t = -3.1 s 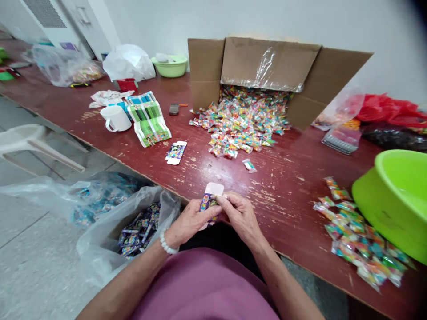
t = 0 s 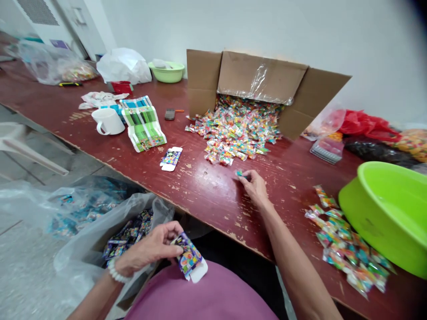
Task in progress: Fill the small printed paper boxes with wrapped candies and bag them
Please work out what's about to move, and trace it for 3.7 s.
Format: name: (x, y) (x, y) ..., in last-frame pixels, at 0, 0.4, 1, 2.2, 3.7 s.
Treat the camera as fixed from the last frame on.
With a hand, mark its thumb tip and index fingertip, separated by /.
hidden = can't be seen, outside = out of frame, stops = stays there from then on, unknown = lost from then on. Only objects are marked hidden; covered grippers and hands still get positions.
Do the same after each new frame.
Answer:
small purple printed paper box: (187, 255) (187, 230) (195, 230) (199, 233) (196, 235)
teal candy in clear wrapper: (240, 175) (214, 207) (222, 205) hidden hidden
left hand: (186, 256)/(185, 246) (192, 239)/(196, 225) (202, 240)/(207, 227) (209, 239)/(213, 218) (200, 213)/(208, 215)
right hand: (238, 177)/(241, 178) (221, 208)/(223, 199) (228, 203)/(227, 194) (211, 219)/(209, 212) (203, 214)/(202, 213)

